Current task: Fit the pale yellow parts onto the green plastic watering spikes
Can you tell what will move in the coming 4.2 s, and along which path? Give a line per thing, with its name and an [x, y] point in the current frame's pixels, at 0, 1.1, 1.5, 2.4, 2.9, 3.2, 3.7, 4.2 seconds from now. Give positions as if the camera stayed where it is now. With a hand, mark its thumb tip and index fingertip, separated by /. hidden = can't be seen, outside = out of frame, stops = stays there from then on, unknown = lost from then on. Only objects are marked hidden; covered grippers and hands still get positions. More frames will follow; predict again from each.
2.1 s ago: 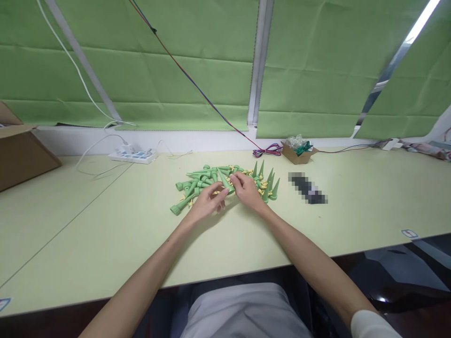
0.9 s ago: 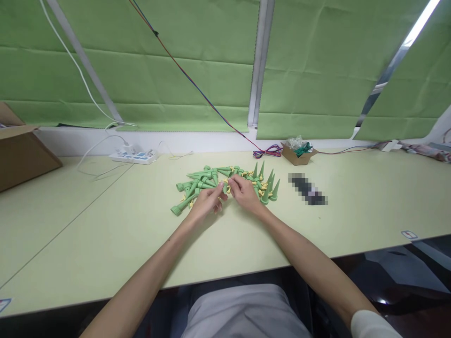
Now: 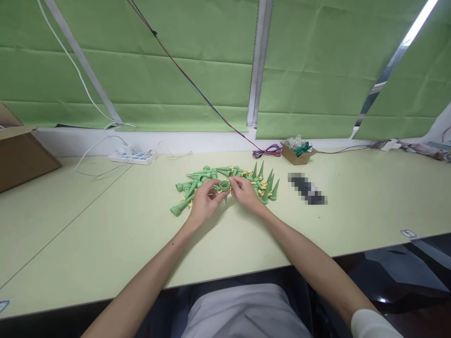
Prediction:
green plastic watering spike: [225, 187] [223, 194] [222, 184] [222, 190] [228, 195] [227, 192] [225, 185] [222, 192]
left hand: [228, 191]/[223, 186] [227, 185]/[228, 190] [231, 192]/[228, 193] [224, 181]/[225, 202] [229, 188]/[223, 200] [229, 192]/[221, 197] [230, 190]/[224, 185] [224, 182]/[226, 194]

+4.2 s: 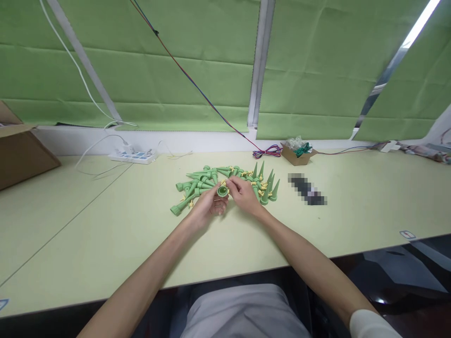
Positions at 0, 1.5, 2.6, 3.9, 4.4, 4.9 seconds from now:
left hand: [225, 182]/[226, 194] [223, 180]/[222, 191] [229, 192]/[220, 199] [227, 186]/[226, 192] [226, 191]/[224, 196] [226, 193]/[229, 190]

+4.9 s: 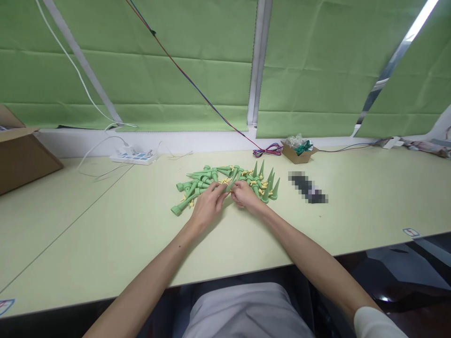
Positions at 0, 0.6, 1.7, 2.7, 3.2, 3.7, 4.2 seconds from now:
green plastic watering spike: [230, 186] [226, 184] [227, 188] [222, 191] [223, 186] [229, 185] [222, 183]
left hand: [226, 193]/[229, 190] [225, 185]/[222, 191] [228, 193]/[226, 191] [223, 181]/[223, 192] [228, 187]/[224, 195] [227, 192]/[227, 192] [224, 185]/[225, 188]
right hand: [226, 184]/[231, 191] [229, 175]/[232, 185] [225, 179]/[231, 191] [227, 180]/[232, 190] [227, 183]/[232, 192] [224, 181]/[229, 190] [222, 182]/[229, 189]

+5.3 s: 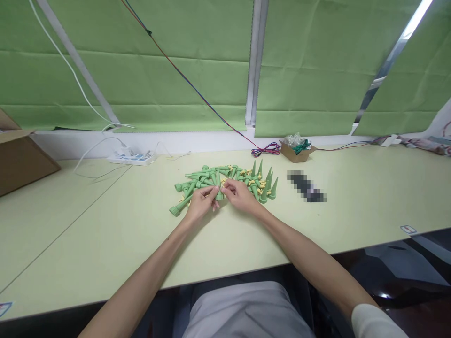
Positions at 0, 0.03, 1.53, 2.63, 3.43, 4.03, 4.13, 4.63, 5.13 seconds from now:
green plastic watering spike: [219, 190] [219, 190] [218, 195] [219, 197] [220, 203] stops
pale yellow valve body: [223, 189] [223, 189] hidden [224, 197] [227, 205] stops
left hand: [222, 186]/[223, 194] [222, 186]/[223, 195] [225, 186]/[226, 196] [223, 189]/[220, 196] [220, 191]/[215, 202] [210, 194]/[213, 195] [211, 195]/[213, 196] [213, 195]/[214, 198] [215, 196]/[214, 200]
right hand: [222, 189]/[227, 194] [221, 189]/[227, 194] [212, 194]/[225, 197] [221, 185]/[229, 192] [233, 183]/[231, 185] [234, 190]/[228, 188] [234, 191]/[227, 188] [232, 191]/[227, 189] [229, 192]/[228, 190]

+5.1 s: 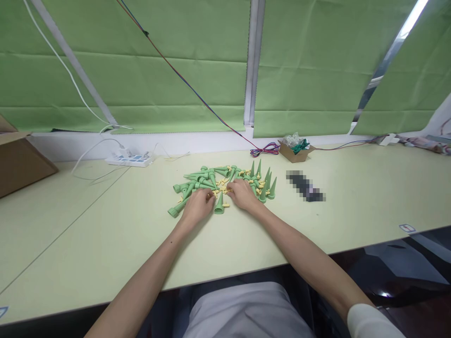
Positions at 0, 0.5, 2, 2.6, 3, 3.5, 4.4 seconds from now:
green plastic watering spike: [219, 204] [219, 204] [219, 204] [222, 206] [221, 206] [214, 195] [214, 193]
pale yellow valve body: [226, 206] [226, 206] [226, 206] [228, 206] [228, 206] [220, 193] [219, 190]
left hand: [213, 197]/[213, 201] [214, 197]/[214, 201] [221, 191]/[219, 193] [225, 200]/[222, 212] [224, 201]/[226, 206] [215, 191]/[220, 188] [219, 195]/[218, 185]

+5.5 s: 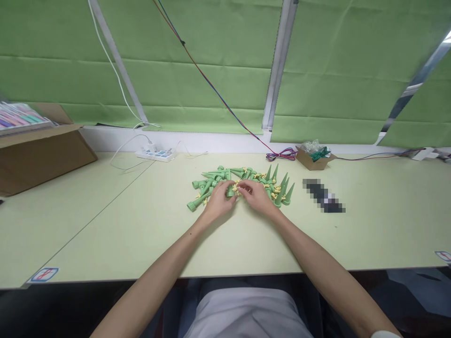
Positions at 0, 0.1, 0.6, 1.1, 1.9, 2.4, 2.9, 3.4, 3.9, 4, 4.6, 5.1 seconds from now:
left hand: [236, 195]/[237, 185] [236, 195]/[237, 185] [238, 193]/[237, 184] [238, 186]/[235, 189] [236, 183]/[231, 191] [236, 183]/[230, 191] stops
right hand: [240, 188]/[236, 190] [240, 188]/[237, 189] [240, 187]/[237, 191] [238, 188]/[236, 191] [236, 189]/[236, 192] [236, 189]/[238, 195] [237, 185]/[242, 197] [236, 190]/[237, 195] [236, 187]/[242, 199] stops

